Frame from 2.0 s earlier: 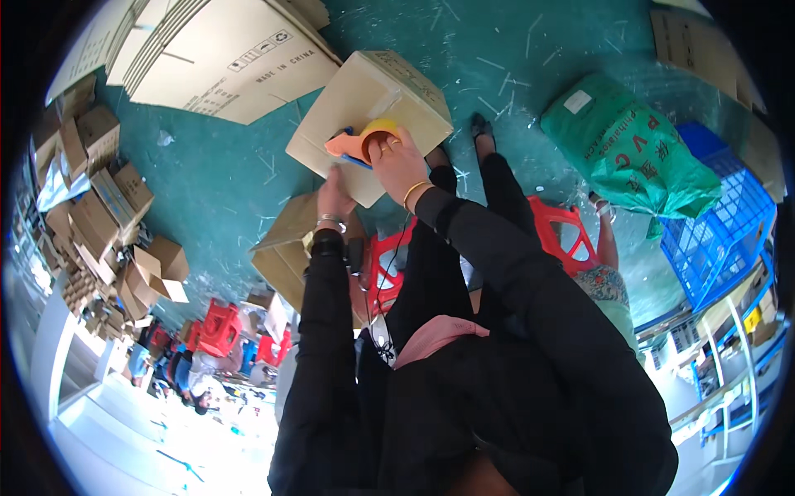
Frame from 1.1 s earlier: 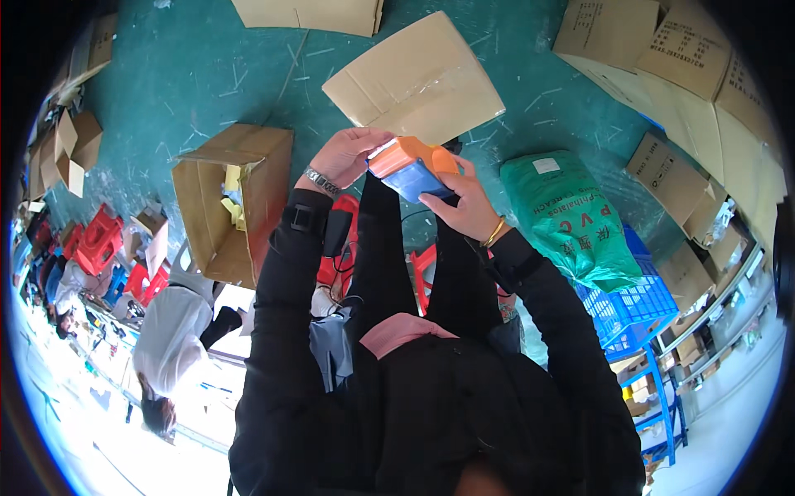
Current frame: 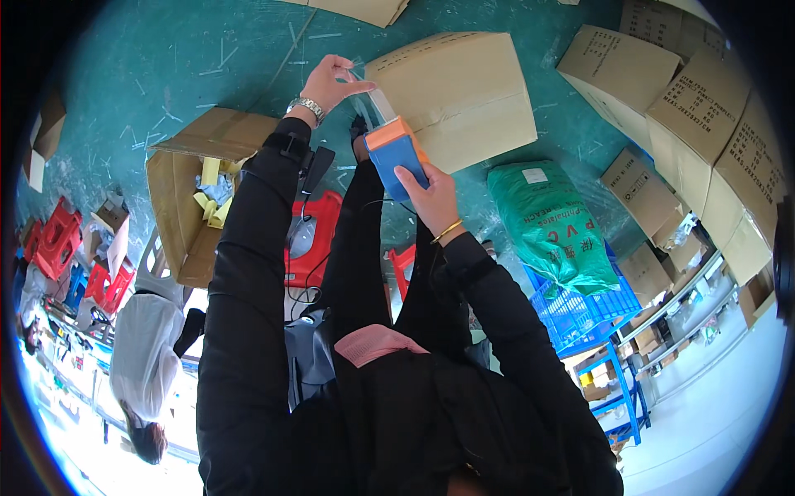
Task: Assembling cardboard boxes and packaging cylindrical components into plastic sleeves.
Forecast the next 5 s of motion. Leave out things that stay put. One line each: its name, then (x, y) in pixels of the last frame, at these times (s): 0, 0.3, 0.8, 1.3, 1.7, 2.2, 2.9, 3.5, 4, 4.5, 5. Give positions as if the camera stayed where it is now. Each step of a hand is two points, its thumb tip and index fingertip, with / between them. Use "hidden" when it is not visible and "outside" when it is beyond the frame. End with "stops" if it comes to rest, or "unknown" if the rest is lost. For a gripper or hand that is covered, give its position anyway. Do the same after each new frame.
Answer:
orange and blue tape dispenser: (396, 156) (395, 159) (430, 213) (427, 207) (432, 220) (444, 189) (491, 113) stops
left hand: (374, 88)/(350, 67) (372, 86)/(346, 68) (348, 72)/(326, 46) (414, 149)/(385, 143) (412, 149)/(387, 143) (419, 152)/(399, 141) (381, 68)/(377, 81) (410, 182)/(413, 179) (439, 169)/(427, 167) (435, 169)/(423, 164) (428, 167)/(427, 167)
right hand: (399, 171)/(406, 172) (401, 177)/(409, 180) (431, 224)/(434, 225) (430, 215)/(430, 215) (433, 223)/(438, 219) (443, 178)/(448, 184) (476, 137)/(492, 133) (412, 85)/(406, 68) (388, 82)/(372, 60) (382, 92)/(376, 85) (375, 86)/(380, 77)

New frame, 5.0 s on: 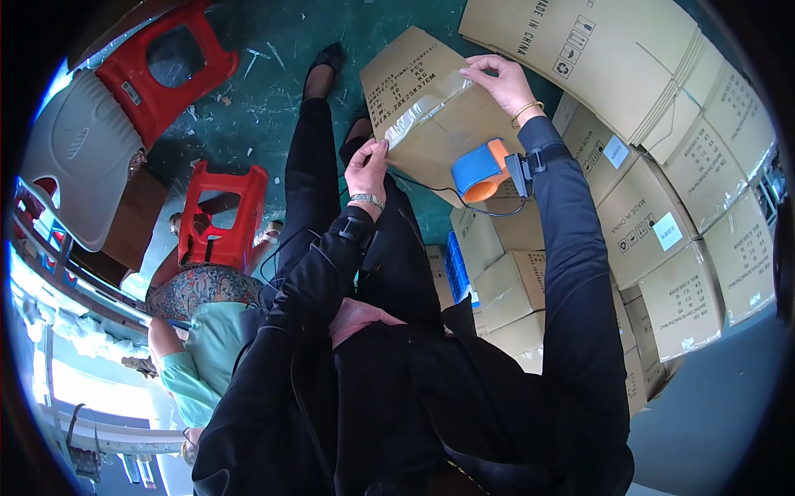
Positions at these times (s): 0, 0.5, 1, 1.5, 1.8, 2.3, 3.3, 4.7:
brown cardboard box: (432, 114) (432, 114) (432, 114) (432, 114) (432, 114) (432, 114) (432, 114) (598, 490)
orange and blue tape dispenser: (482, 171) (482, 171) (482, 171) (482, 171) (482, 171) (483, 157) (551, 360) (503, 492)
left hand: (382, 144)/(378, 142) (383, 141)/(376, 140) (405, 112)/(405, 96) (380, 126)/(373, 113) (346, 127)/(343, 125) (373, 154)/(374, 151) (374, 57)/(381, 64) outside/(653, 477)
right hand: (464, 72)/(470, 72) (461, 70)/(463, 64) (467, 69)/(457, 45) (469, 63)/(465, 36) (489, 75)/(512, 62) (457, 154)/(489, 159) (537, 361)/(553, 362) (479, 482)/(522, 483)

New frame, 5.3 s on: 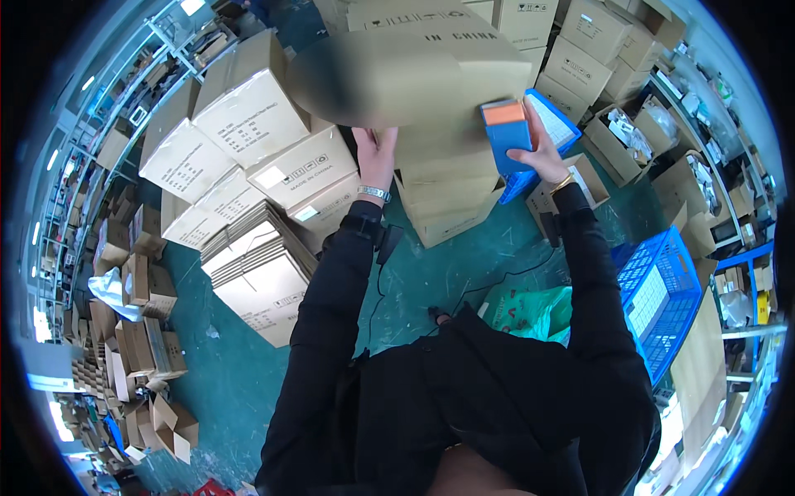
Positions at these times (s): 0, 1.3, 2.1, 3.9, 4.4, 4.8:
orange and blue tape dispenser: (508, 135) (308, 173) (216, 74) (179, 139) stops
pink and white flat hand fan: hidden hidden hidden (356, 487) outside (361, 494)
left hand: (379, 120)/(363, 105) (309, 195)/(312, 189) (289, 441)/(292, 439) (430, 207)/(420, 193) (394, 204)/(392, 217) (429, 248)/(426, 245)
right hand: (513, 150)/(524, 97) (350, 196)/(336, 127) (231, 76)/(233, 60) (339, 476)/(340, 467) outside outside

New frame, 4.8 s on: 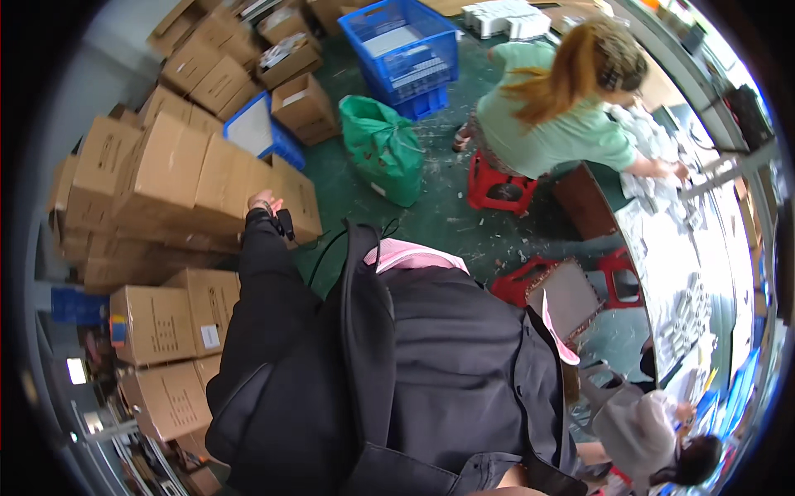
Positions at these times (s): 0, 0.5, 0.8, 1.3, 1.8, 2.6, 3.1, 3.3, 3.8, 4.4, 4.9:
pink and white flat hand fan: (556, 335) (542, 334) (546, 338) (545, 335) (539, 331) (527, 343) hidden hidden hidden hidden hidden
left hand: (270, 188)/(271, 193) (340, 109)/(318, 104) (373, 91)/(351, 91) (315, 153)/(311, 158) (447, 129)/(444, 127) (619, 206)/(623, 209) (658, 201)/(657, 204) (656, 220)/(650, 219) (640, 219)/(635, 221) (617, 207)/(614, 205) (639, 198)/(647, 186)
right hand: (607, 409)/(604, 402) (541, 338)/(539, 333) (544, 340)/(541, 336) (542, 335)/(538, 330) (541, 338)/(540, 337) (523, 346)/(519, 346) (593, 341)/(587, 344) (648, 287)/(644, 292) (658, 237)/(656, 243) (700, 328)/(687, 327) (662, 258)/(659, 265)

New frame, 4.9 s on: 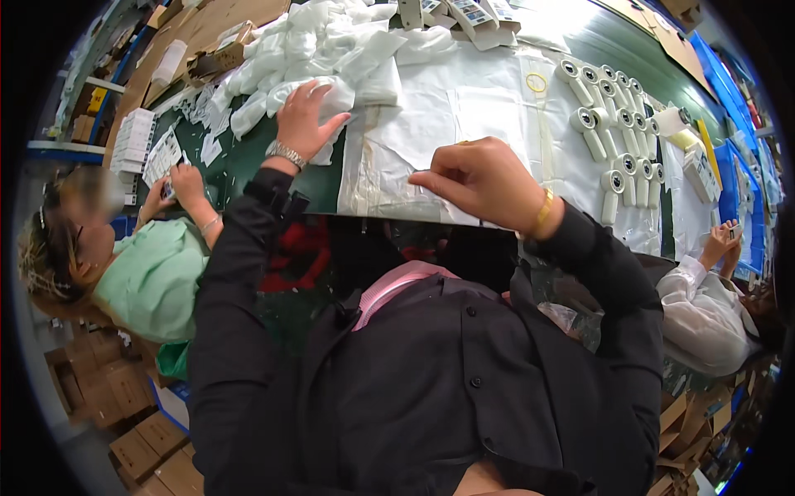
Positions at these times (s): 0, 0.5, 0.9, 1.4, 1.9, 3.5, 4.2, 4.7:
white cylindrical mini fan: (589, 131) (589, 131) (589, 131) (589, 131) (589, 131) (532, 178) (520, 182) (511, 196)
left hand: (338, 114)/(323, 88) (368, 106)/(379, 82) (344, 106)/(348, 80) (360, 148)/(361, 142) (489, 180)/(490, 169) (492, 177)/(489, 165) (489, 164)/(482, 162) (496, 157)/(492, 153)
right hand: (424, 176)/(445, 181) (461, 119)/(472, 127) (487, 66)/(494, 70) (505, 90)/(512, 98) (560, 164)/(569, 160) (539, 189)/(539, 174) (524, 194)/(529, 183) (518, 209)/(527, 190)

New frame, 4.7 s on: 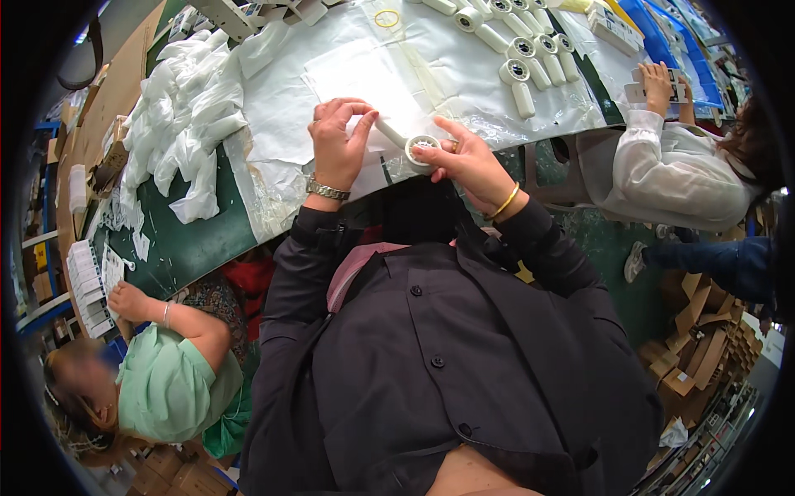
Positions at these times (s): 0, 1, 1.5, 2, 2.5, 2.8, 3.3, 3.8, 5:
white cylindrical mini fan: (410, 143) (378, 126) (359, 131) (361, 127) (363, 122) (365, 133) (364, 143) (367, 142) (365, 153)
translucent white plastic sleeve: (360, 102) (357, 105) (335, 101) (364, 99) (357, 114) (362, 124) (361, 141) (363, 137) (364, 153)
left hand: (373, 114)/(369, 112) (366, 139)/(381, 144) (365, 136)/(369, 143) (378, 134)/(359, 139) (369, 167)/(359, 160) (358, 175)/(365, 179) (361, 188)/(366, 199) (362, 185)/(366, 195) (346, 153)/(339, 159)
right hand: (419, 152)/(426, 127) (392, 147)/(405, 132) (394, 139)/(396, 135) (410, 144)/(414, 139) (396, 133)/(394, 101) (411, 173)/(410, 142) (382, 192)/(381, 185) (377, 201)/(381, 192) (390, 140)/(401, 150)

